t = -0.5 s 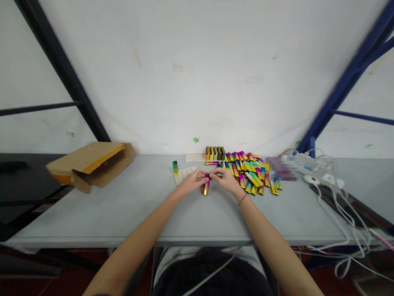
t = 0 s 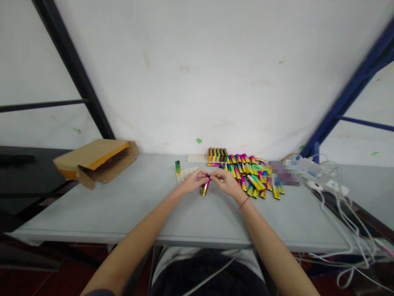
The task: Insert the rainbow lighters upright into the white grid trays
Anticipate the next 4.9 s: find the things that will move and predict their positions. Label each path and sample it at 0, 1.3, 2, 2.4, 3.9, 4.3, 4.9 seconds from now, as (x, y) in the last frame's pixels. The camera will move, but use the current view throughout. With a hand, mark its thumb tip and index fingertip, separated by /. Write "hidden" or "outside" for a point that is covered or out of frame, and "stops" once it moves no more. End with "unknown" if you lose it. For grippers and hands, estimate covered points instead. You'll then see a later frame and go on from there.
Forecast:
magenta-gold rainbow lighter: (206, 185) (207, 179) (208, 176) (210, 175) (226, 174) (228, 174) (221, 177)
left hand: (211, 180)/(207, 177) (212, 172)/(210, 169) (210, 167)/(209, 179) (210, 169)/(214, 174) (168, 156)/(171, 158) (174, 162)/(173, 169) (203, 167)/(205, 163)
right hand: (210, 177)/(208, 179) (212, 170)/(208, 169) (213, 172)/(210, 174) (212, 171)/(209, 168) (228, 167)/(226, 178) (231, 164)/(227, 178) (221, 168)/(220, 182)

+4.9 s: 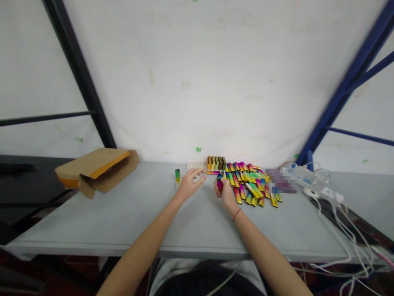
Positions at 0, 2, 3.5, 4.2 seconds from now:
white grid tray: (181, 184) (181, 184) (183, 188) (197, 189)
magenta-gold rainbow lighter: (220, 185) (217, 185) (180, 179) (185, 183)
left hand: (202, 176)/(204, 171) (218, 189)/(218, 180) (184, 194)/(180, 182) (190, 198)/(190, 185)
right hand: (220, 176)/(219, 190) (218, 175)/(217, 186) (182, 180)/(179, 179) (189, 184)/(186, 183)

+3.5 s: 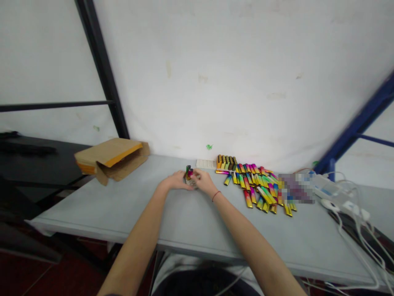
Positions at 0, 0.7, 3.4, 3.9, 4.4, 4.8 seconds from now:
white grid tray: (193, 184) (208, 187) (219, 196) stops
magenta-gold rainbow lighter: (190, 175) (195, 180) (210, 184) stops
blue rainbow lighter: (228, 179) (228, 179) (246, 181) (238, 180) (228, 179) (217, 185)
left hand: (192, 190)/(188, 178) (198, 195)/(199, 182) unknown
right hand: (191, 176)/(189, 175) (198, 181)/(195, 179) (249, 172)/(243, 182) unknown

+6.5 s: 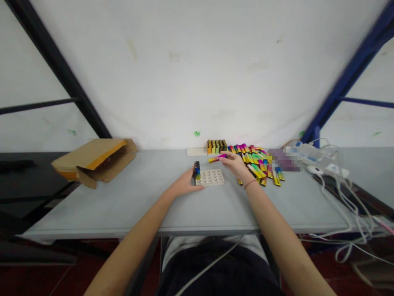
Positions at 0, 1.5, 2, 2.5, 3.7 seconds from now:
magenta-gold rainbow lighter: (217, 159) (233, 164) (233, 164) (226, 164) (200, 173)
right hand: (219, 159)/(220, 154) (235, 152)/(231, 165) (236, 153)/(232, 164) (223, 156)/(222, 163) (227, 164)/(223, 160)

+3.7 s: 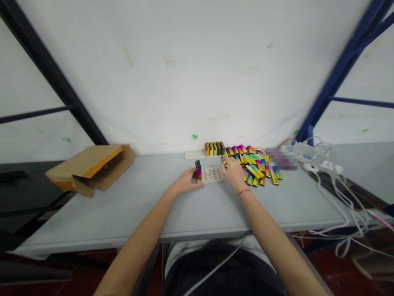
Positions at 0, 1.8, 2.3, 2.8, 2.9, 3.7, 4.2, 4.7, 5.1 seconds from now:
gold rainbow lighter: (225, 164) (236, 160) (233, 163) (229, 165) (230, 166) (216, 170) (207, 172) (202, 176) (199, 177)
right hand: (225, 165)/(221, 162) (237, 151)/(234, 162) (237, 149)/(232, 166) (231, 157)/(231, 167) (232, 156)/(231, 167) unknown

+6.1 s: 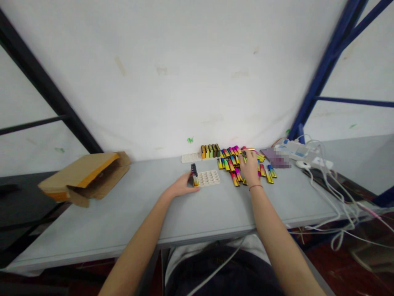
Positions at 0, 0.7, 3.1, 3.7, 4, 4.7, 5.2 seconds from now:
green rainbow lighter: (244, 155) (226, 161) (224, 167) (211, 167) (204, 172) (201, 171) (201, 171)
right hand: (240, 154)/(240, 152) (223, 159)/(221, 159) (222, 165)/(223, 170) (209, 167)/(207, 168) (208, 170)/(204, 168) (229, 162)/(225, 154) (254, 167)/(256, 166)

